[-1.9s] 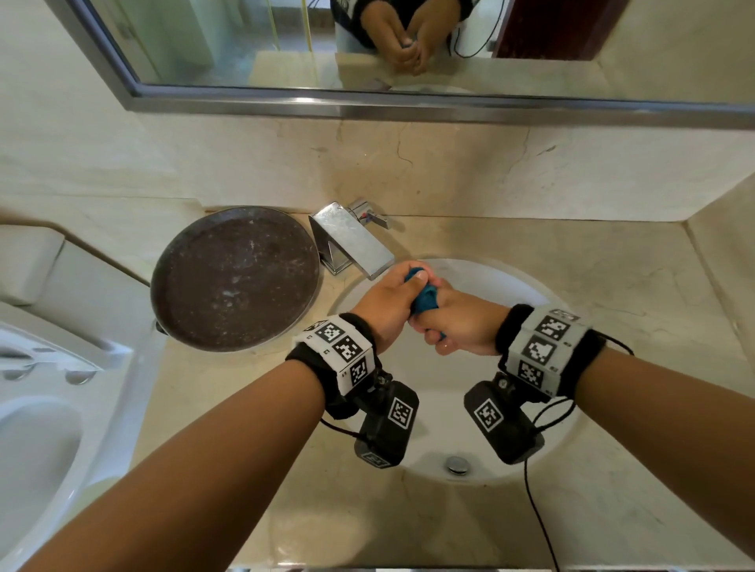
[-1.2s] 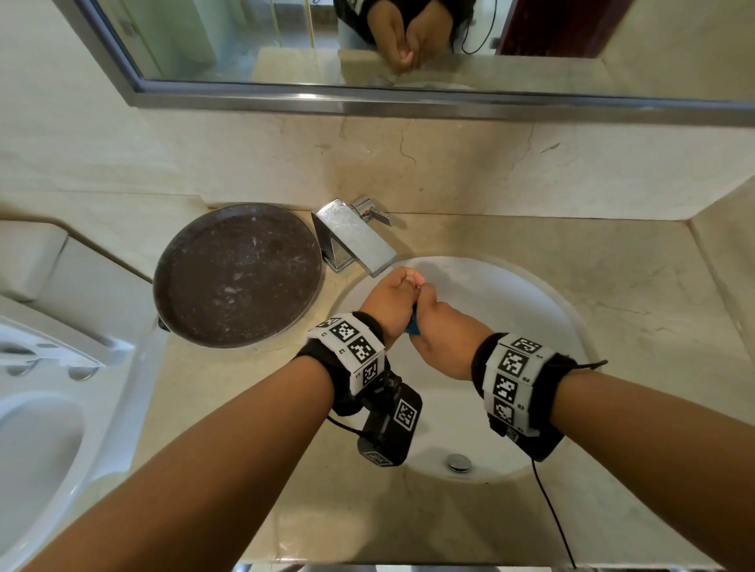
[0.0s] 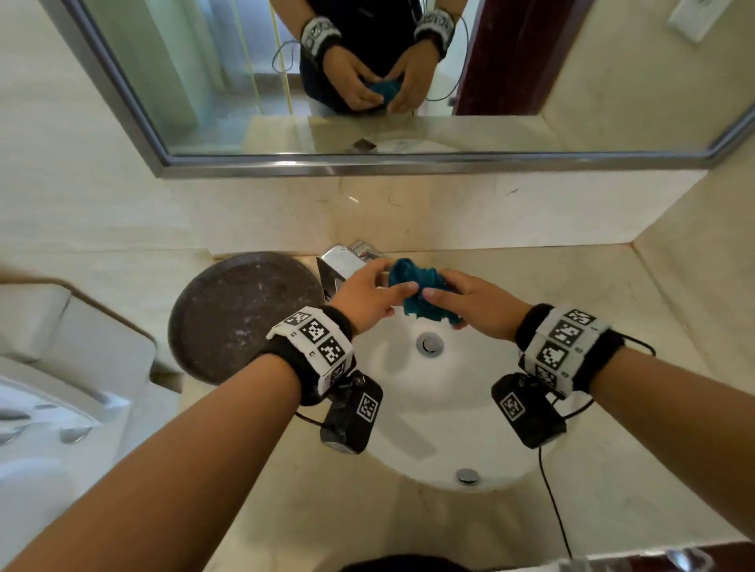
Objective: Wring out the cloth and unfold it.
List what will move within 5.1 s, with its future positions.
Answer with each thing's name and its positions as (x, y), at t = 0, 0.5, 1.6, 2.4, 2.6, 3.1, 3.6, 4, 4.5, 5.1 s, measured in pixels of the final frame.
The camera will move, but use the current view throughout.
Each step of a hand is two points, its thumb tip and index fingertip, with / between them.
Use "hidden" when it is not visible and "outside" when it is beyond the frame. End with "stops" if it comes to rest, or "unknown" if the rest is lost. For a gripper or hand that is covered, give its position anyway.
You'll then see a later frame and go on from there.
teal cloth: (421, 291) (416, 287) (444, 307) (453, 344) (429, 351) (410, 325) (391, 317) (399, 315) (406, 305) (395, 303)
left hand: (416, 282)/(411, 266) (415, 264)/(401, 265) (383, 291)/(399, 281) (476, 330)/(439, 308) (442, 322)/(436, 310) (376, 282)/(376, 282) (318, 290)/(341, 275) (288, 292)/(320, 268) (295, 276)/(303, 267) (290, 260)/(282, 275)
right hand: (421, 289)/(416, 284) (413, 295)/(408, 262) (510, 234)/(495, 247) (440, 269)/(433, 264) (437, 308)/(436, 262) (498, 269)/(482, 276) (490, 263)/(480, 268) (499, 245)/(489, 254) (492, 281)/(492, 264) (518, 227)/(514, 234)

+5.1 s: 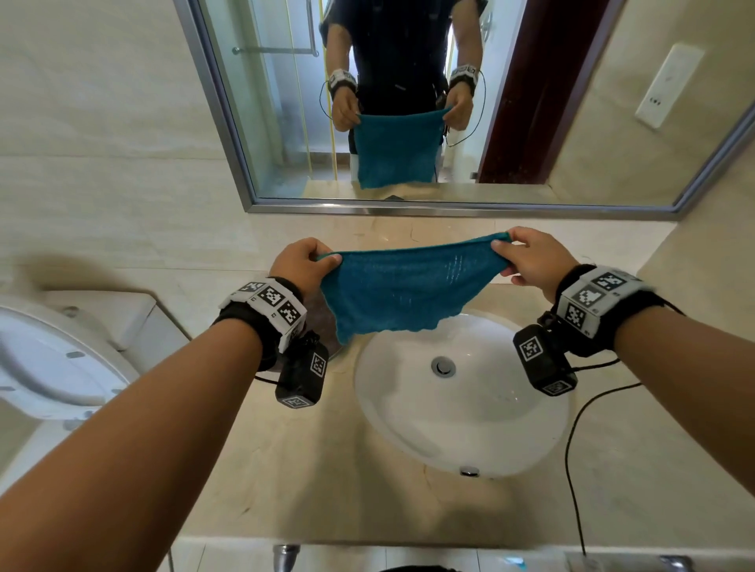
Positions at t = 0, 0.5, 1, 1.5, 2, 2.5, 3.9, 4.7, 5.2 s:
teal cloth: (407, 287) (409, 323) (405, 318) (423, 294) (436, 289) (422, 292) (359, 306) (296, 330) (288, 305)
left hand: (338, 253)/(332, 261) (387, 264)/(388, 268) (393, 264)/(409, 268) (382, 277)/(369, 265) (392, 285)/(405, 281) (378, 255)/(384, 263) (325, 287)/(332, 279) (264, 316)/(267, 316) (256, 302)/(262, 300)
right hand: (494, 237)/(492, 243) (428, 252)/(437, 272) (400, 280)/(413, 280) (432, 241)/(423, 245) (446, 234)/(436, 236) (434, 246)/(436, 245) (381, 279)/(373, 271) (318, 310)/(321, 310) (313, 293)/(309, 292)

